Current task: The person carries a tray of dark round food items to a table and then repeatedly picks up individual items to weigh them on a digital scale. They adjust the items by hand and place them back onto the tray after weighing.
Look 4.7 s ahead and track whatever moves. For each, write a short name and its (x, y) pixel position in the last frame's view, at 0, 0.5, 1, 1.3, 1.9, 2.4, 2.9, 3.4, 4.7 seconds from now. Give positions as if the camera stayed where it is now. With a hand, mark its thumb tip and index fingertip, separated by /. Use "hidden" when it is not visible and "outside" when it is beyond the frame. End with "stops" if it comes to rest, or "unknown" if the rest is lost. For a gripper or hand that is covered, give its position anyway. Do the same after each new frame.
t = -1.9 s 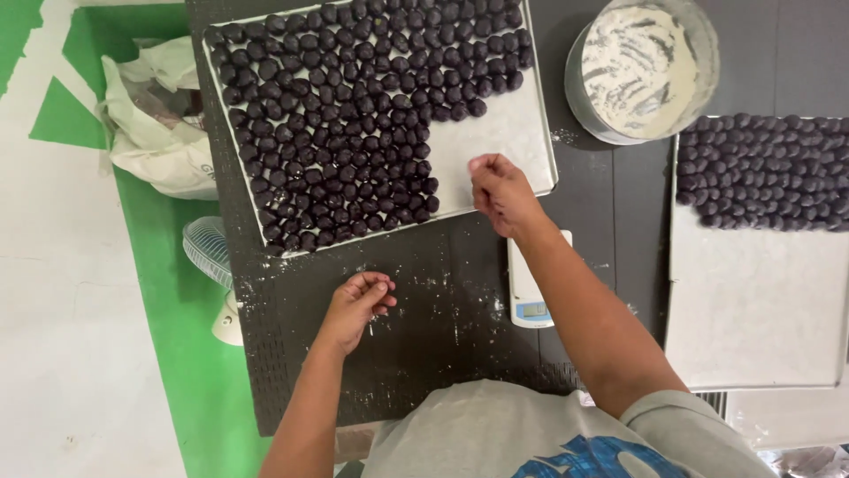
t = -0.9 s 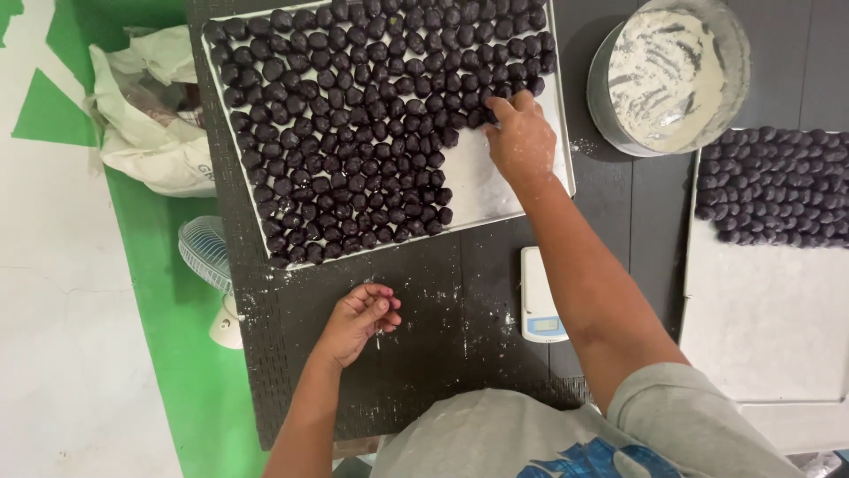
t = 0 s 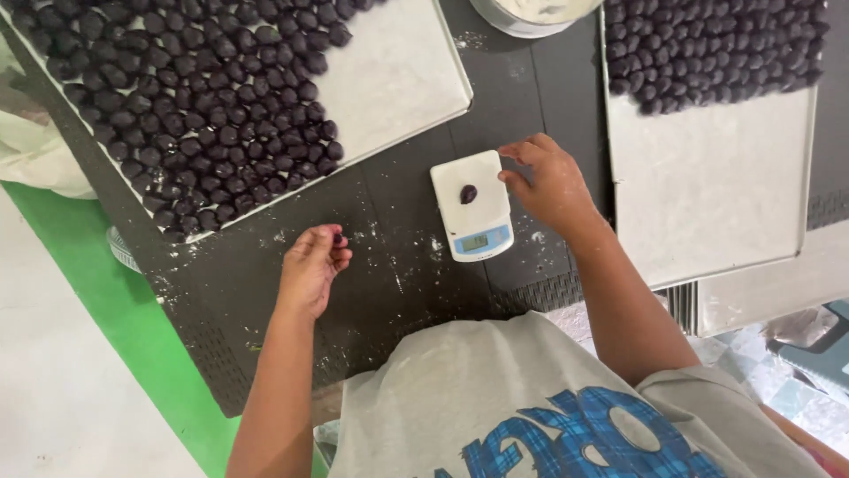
dark purple dough ball: (467, 194) (467, 194) (441, 237) (424, 236) (389, 155) (360, 88) (350, 83) hidden hidden
left hand: (326, 227)/(337, 228) (407, 232)/(404, 225) (434, 236)/(432, 238) (408, 237)/(409, 240) (359, 234)/(367, 229) (324, 244)/(333, 245) (323, 246)/(330, 243) (366, 237)/(373, 233) (416, 222)/(417, 211)
right hand: (504, 176)/(502, 157) (474, 207)/(466, 174) (438, 251)/(434, 229) (416, 250)/(413, 232) (437, 154)/(434, 176) (360, 106)/(356, 69) (342, 90)/(339, 77) (440, 85)/(437, 60) (488, 167)/(471, 147)

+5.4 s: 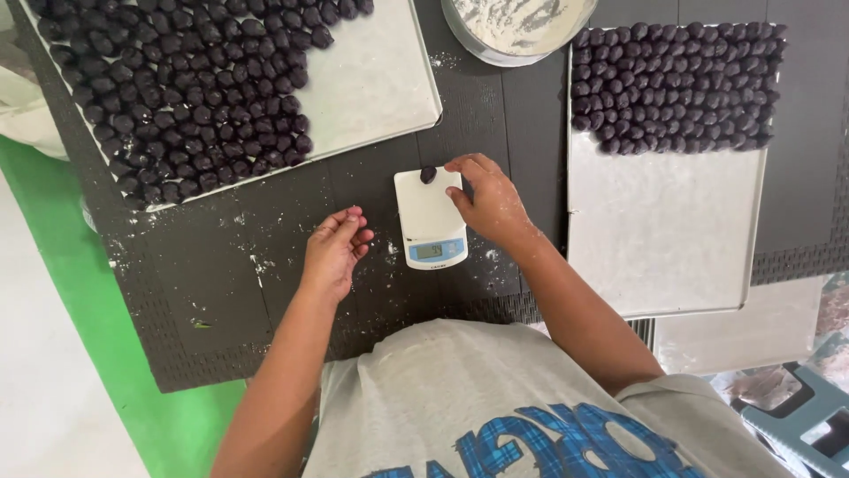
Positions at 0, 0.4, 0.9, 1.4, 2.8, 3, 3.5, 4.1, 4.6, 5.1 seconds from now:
dark purple dough ball: (427, 174) (425, 176) (391, 150) (306, 99) hidden hidden hidden hidden hidden hidden
dark purple dough ball: hidden hidden hidden hidden (429, 190) (429, 190) (395, 164) (353, 131) (310, 110) hidden
left hand: (355, 218)/(358, 210) (367, 232)/(366, 213) (330, 248)/(329, 230) (275, 262)/(272, 244) (370, 234)/(370, 218) (380, 233)/(379, 217) (383, 226)/(381, 214) (329, 243)/(329, 231) (280, 249)/(281, 236) (306, 251)/(305, 231)
right hand: (453, 190)/(450, 171) (425, 203)/(422, 167) (378, 160)/(376, 148) (315, 114)/(311, 95) (472, 198)/(463, 180) (470, 192)/(465, 173) (425, 211)/(415, 181) (340, 145)/(348, 124) (321, 120)/(319, 100) (444, 127)/(443, 108)

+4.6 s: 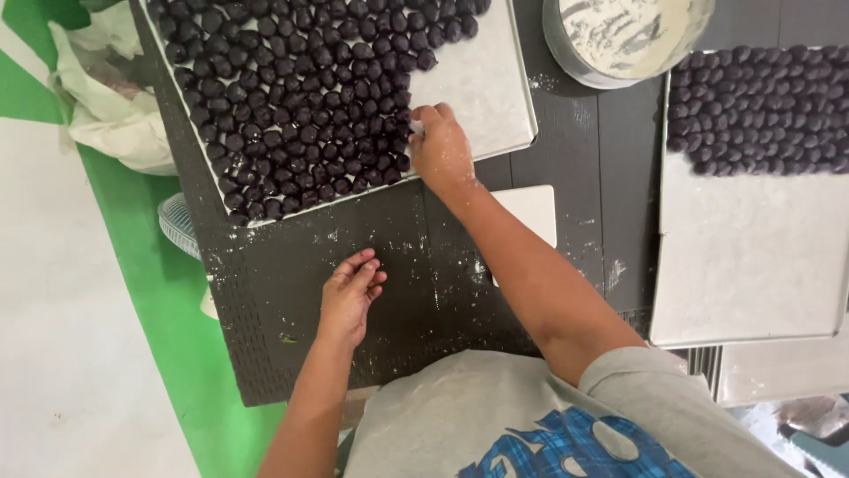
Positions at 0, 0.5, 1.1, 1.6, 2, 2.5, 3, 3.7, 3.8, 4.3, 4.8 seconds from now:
small scrap of purple dough: hidden hidden (596, 233) (591, 236) (478, 255) (350, 285) (372, 266) (560, 232) (561, 232) (570, 232) (579, 232)
dark purple dough ball: hidden hidden (717, 174) (708, 168) (539, 140) outside (499, 0) (509, 13) stops
left hand: (373, 266)/(372, 252) (402, 268)/(398, 248) (633, 236)/(629, 227) (615, 245)/(611, 229) (496, 260)/(492, 246) (355, 285)/(356, 273) (378, 268)/(378, 254) (584, 239)/(584, 226) (604, 236)/(605, 221) (629, 226)/(629, 204) (738, 217)/(742, 194)
right hand: (416, 138)/(415, 119) (543, 147)/(543, 128) (710, 190)/(710, 166) (708, 178)/(720, 162) (545, 143)/(541, 129) outside (499, 13)/outside (827, 183)/outside (837, 187)/outside (801, 186)/(835, 171) (794, 179)/outside

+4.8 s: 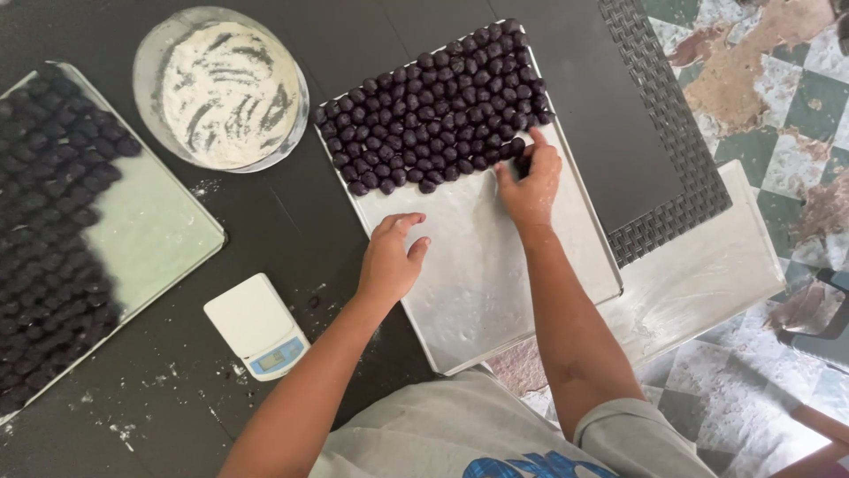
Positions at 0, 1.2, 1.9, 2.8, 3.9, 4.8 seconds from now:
dark purple dough ball: (523, 159) (299, 290) (149, 260) (136, 264) (146, 240) (169, 174)
dark purple dough ball: hidden hidden (126, 341) (144, 298) (129, 253) (166, 195)
dark purple dough ball: hidden hidden (125, 329) (141, 287) (118, 285) (137, 271)
left hand: (426, 241)/(423, 217) (232, 296)/(283, 278) (113, 300)/(122, 280) (131, 271)/(134, 251) (125, 272)/(125, 264) (140, 278)/(137, 255)
right hand: (499, 168)/(530, 134) (284, 309)/(281, 273) (126, 250)/(123, 243) (126, 273)/(106, 262) (140, 250)/(122, 235) (190, 203)/(168, 180)

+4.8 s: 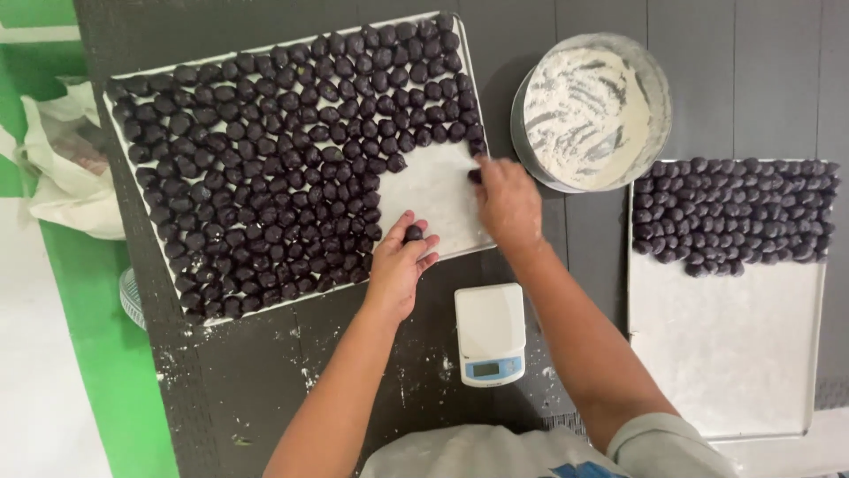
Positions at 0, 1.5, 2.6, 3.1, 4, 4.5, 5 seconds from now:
small scrap of purple dough: (544, 328) (544, 328) hidden hidden (420, 374) hidden hidden
dark purple dough ball: (414, 234) (463, 202) (480, 194) stops
handful of dark purple dough balls: hidden hidden hidden (721, 273) (696, 298) (487, 368) (476, 223)
left hand: (425, 244)/(409, 215) (475, 215)/(454, 189) (444, 343)/(459, 341) (429, 354)/(426, 343) (439, 367)/(427, 340) (457, 335)/(483, 340) (447, 239)/(442, 220)
right hand: (478, 189)/(482, 162) (485, 184)/(487, 179) (531, 352)/(534, 344) (698, 282)/(746, 266) (701, 289)/(707, 282) (493, 374)/(506, 349) (476, 225)/(488, 200)

